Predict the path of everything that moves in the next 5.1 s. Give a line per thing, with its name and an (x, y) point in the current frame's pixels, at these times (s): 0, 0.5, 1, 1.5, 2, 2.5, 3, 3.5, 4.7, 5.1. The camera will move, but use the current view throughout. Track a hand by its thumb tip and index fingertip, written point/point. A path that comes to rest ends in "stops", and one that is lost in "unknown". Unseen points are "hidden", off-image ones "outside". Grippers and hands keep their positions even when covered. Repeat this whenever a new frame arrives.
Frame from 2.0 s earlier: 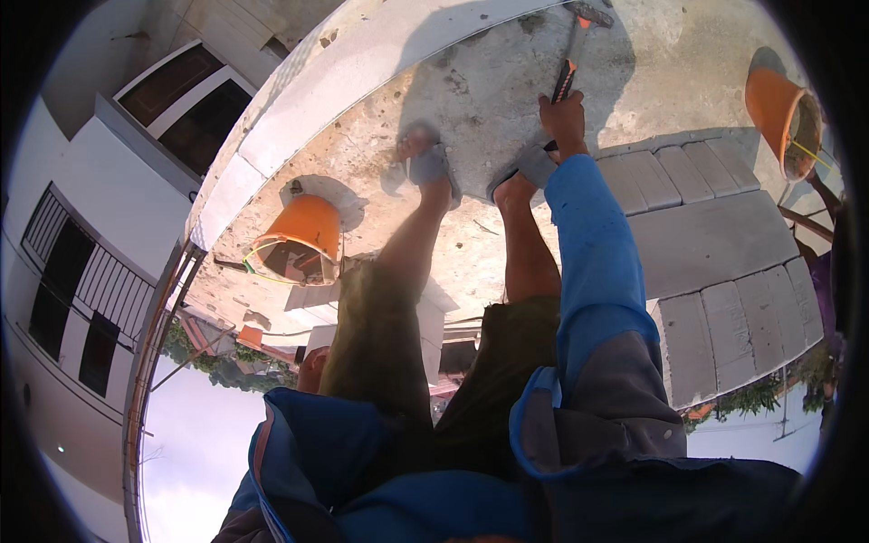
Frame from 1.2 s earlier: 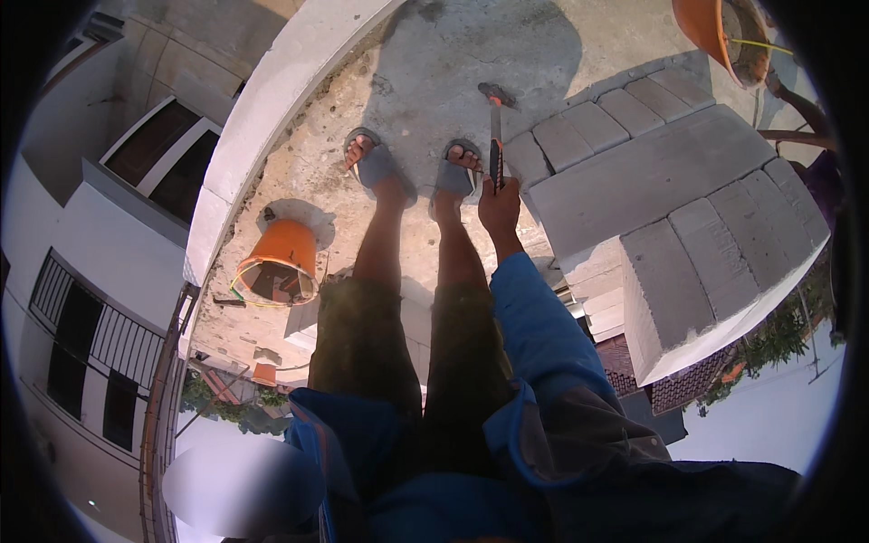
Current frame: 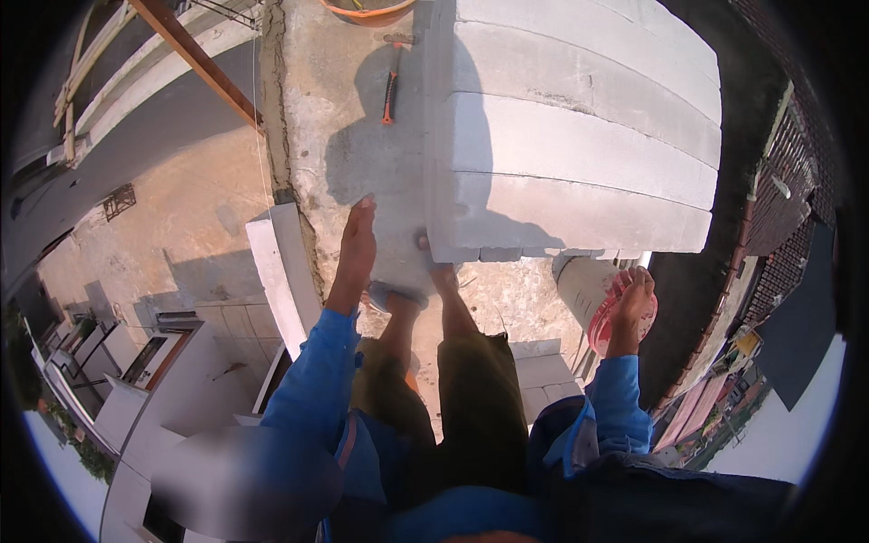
white lightweight concrete block: (577, 220) (563, 226) (525, 242) (481, 277) (312, 308) (238, 145) (246, 119) (259, 118) (276, 138) (278, 139)
left hand: (364, 204)/(370, 195) (411, 150)/(444, 158) (399, 221)/(399, 219) (372, 247)/(394, 249) (270, 353)/(277, 336) (245, 270)/(267, 249) (233, 223)/(257, 208) (246, 210)/(265, 196) (266, 217)/(297, 226) (266, 219)/(292, 220)
right hand: (639, 268)/(638, 266) (710, 221)/(695, 224) (593, 287)/(616, 229) (578, 315)/(562, 248) (285, 335)/(244, 296) (213, 88)/(194, 118) (236, 56)/(217, 81) (259, 58)/(231, 84) (278, 83)/(245, 108) (275, 88)/(246, 112)

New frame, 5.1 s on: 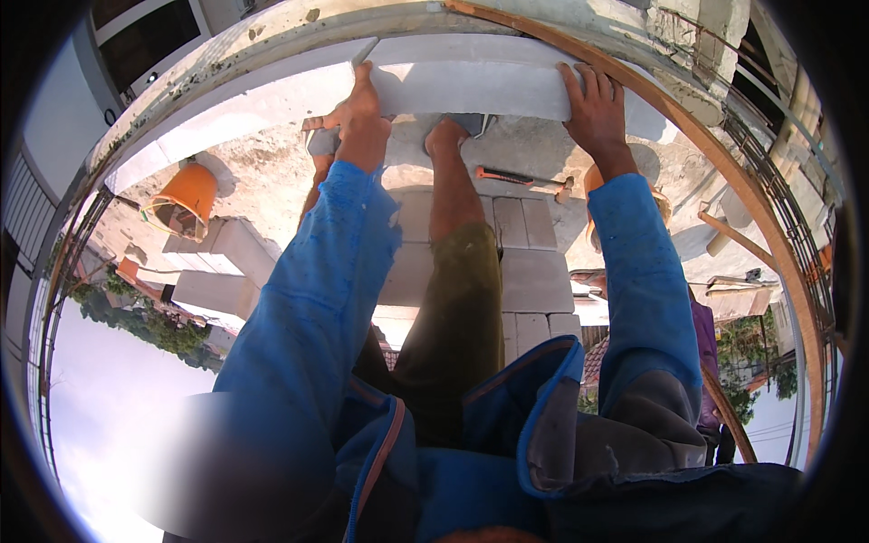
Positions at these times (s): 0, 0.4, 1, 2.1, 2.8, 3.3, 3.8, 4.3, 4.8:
white lightweight concrete block: (496, 81) (486, 78) (535, 84) (550, 60) (548, 56) (555, 66) (566, 86) (563, 83) (520, 76)
left hand: (365, 61)/(365, 80) (339, 88)/(330, 113) (432, 97)/(422, 39) (471, 82)/(482, 27) (468, 81)/(481, 27) (468, 86)/(477, 30) (465, 110)/(481, 40) (457, 102)/(482, 41) (397, 113)/(391, 56)
right hand: (572, 112)/(560, 64) (580, 110)/(562, 66) (548, 114)/(570, 70) (579, 109)/(566, 106) (608, 120)/(603, 115) (658, 135)/(664, 143) (656, 114)/(658, 106) (663, 110)/(661, 109) (618, 134)/(641, 103)

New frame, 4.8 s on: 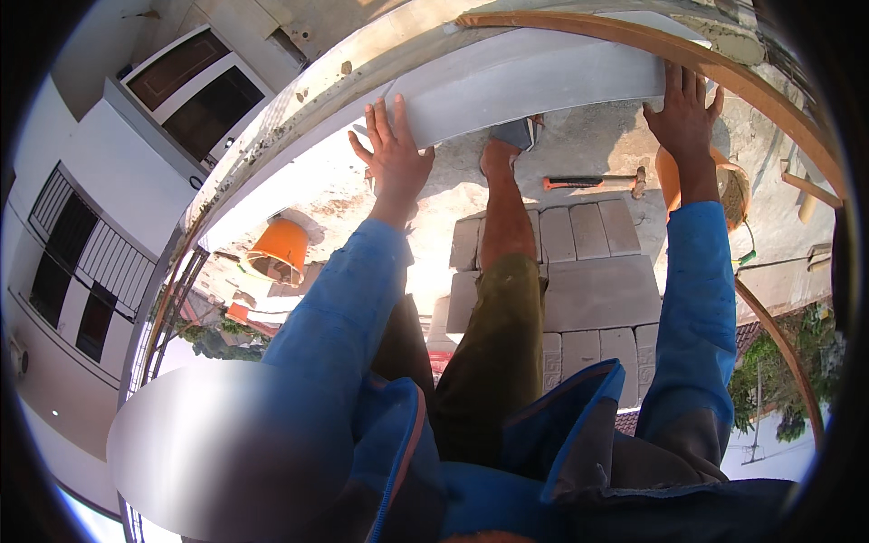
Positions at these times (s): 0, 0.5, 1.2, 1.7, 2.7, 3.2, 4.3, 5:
white lightweight concrete block: (530, 76) (517, 77) (519, 81) (522, 82) (455, 119) stops
left hand: (432, 149)/(400, 99) (411, 147)/(387, 104) (406, 144)/(384, 99) (407, 145)/(378, 97) (344, 114)/(334, 76) (385, 98)/(387, 51) (372, 205)/(351, 178) (382, 223)/(366, 194)
right hand: (659, 104)/(667, 58) (669, 82)/(668, 45) (667, 87)/(666, 50) (663, 83)/(660, 41) (411, 258)/(432, 239) (388, 255)/(408, 238) (431, 263)/(439, 245) (425, 262)/(435, 245)

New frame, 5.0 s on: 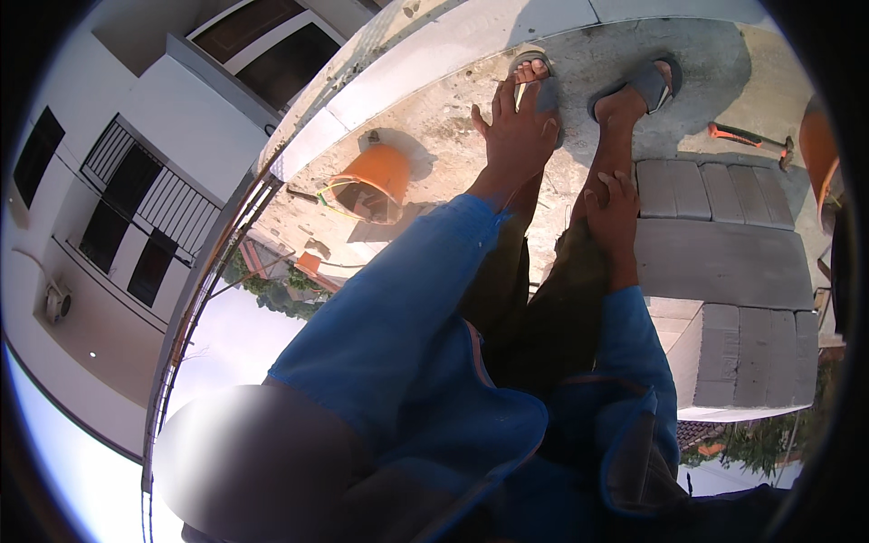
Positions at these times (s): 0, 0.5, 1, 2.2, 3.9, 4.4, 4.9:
white lightweight concrete block: (672, 8) (672, 8) (672, 8) outside (751, 21) hidden hidden
left hand: (554, 124)/(535, 81) (553, 110)/(538, 63) (555, 123)/(540, 86) outside (672, 27)/outside unknown
right hand: (590, 194)/(604, 174) (589, 193)/(602, 173) (594, 190)/(605, 168) (582, 165)/(598, 151) unknown

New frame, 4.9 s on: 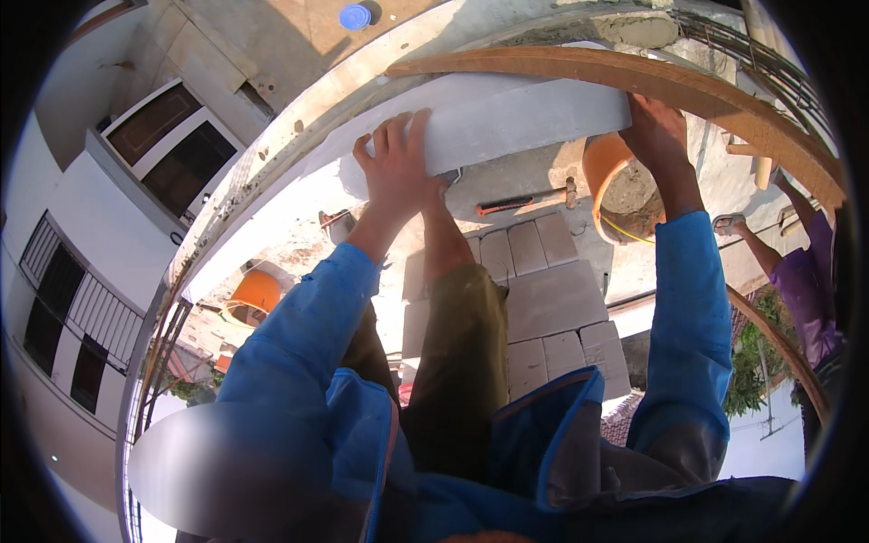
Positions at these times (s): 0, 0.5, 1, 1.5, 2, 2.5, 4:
white lightweight concrete block: (509, 115) (446, 220) (354, 468) (406, 451) (455, 411) (457, 423) (457, 423)
left hand: (441, 178)/(426, 112) (367, 278)/(355, 224) (249, 375)/(254, 368) (349, 408)/(396, 416) (451, 416)/(477, 422) (380, 395)/(405, 395) (228, 316)/(227, 319)
right hand: (629, 108)/(620, 81) (640, 256)/(661, 200) (414, 468)/(424, 462) (419, 443)/(448, 442) (480, 428)/(501, 428) (410, 413)/(423, 410) (340, 390)/(342, 379)

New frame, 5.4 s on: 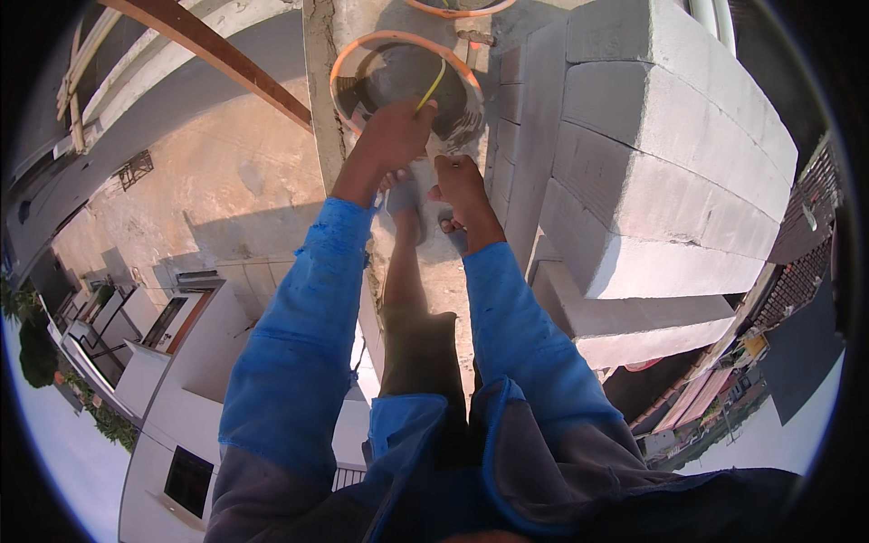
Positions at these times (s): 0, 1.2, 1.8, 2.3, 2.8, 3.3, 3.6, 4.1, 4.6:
orange bucket, nearly empty: (406, 92) (424, 58) (437, 41) (429, 64) stops
orange bucket full of mortar: (459, 5) (459, 5) (459, 5) outside outside (417, 182) (427, 243) (451, 226) (441, 227)
masonry trowel: (455, 138) (435, 139) (454, 180) (362, 182) (418, 175) (466, 285) (438, 303) (513, 297) (493, 205)
left hand: (439, 105)/(426, 115) (398, 20)/(388, 24) outside outside outside (393, 206)/(390, 222) (417, 266)/(404, 263) (459, 296)/(450, 278) (422, 268)/(426, 266)
right hand: (441, 157)/(445, 162) (430, 173)/(424, 178) (450, 218)/(446, 217) (369, 217)/(371, 216) (423, 248)/(433, 221) (464, 413)/(473, 384) (475, 422)/(481, 396) (501, 396)/(503, 376) (467, 261)/(475, 241)

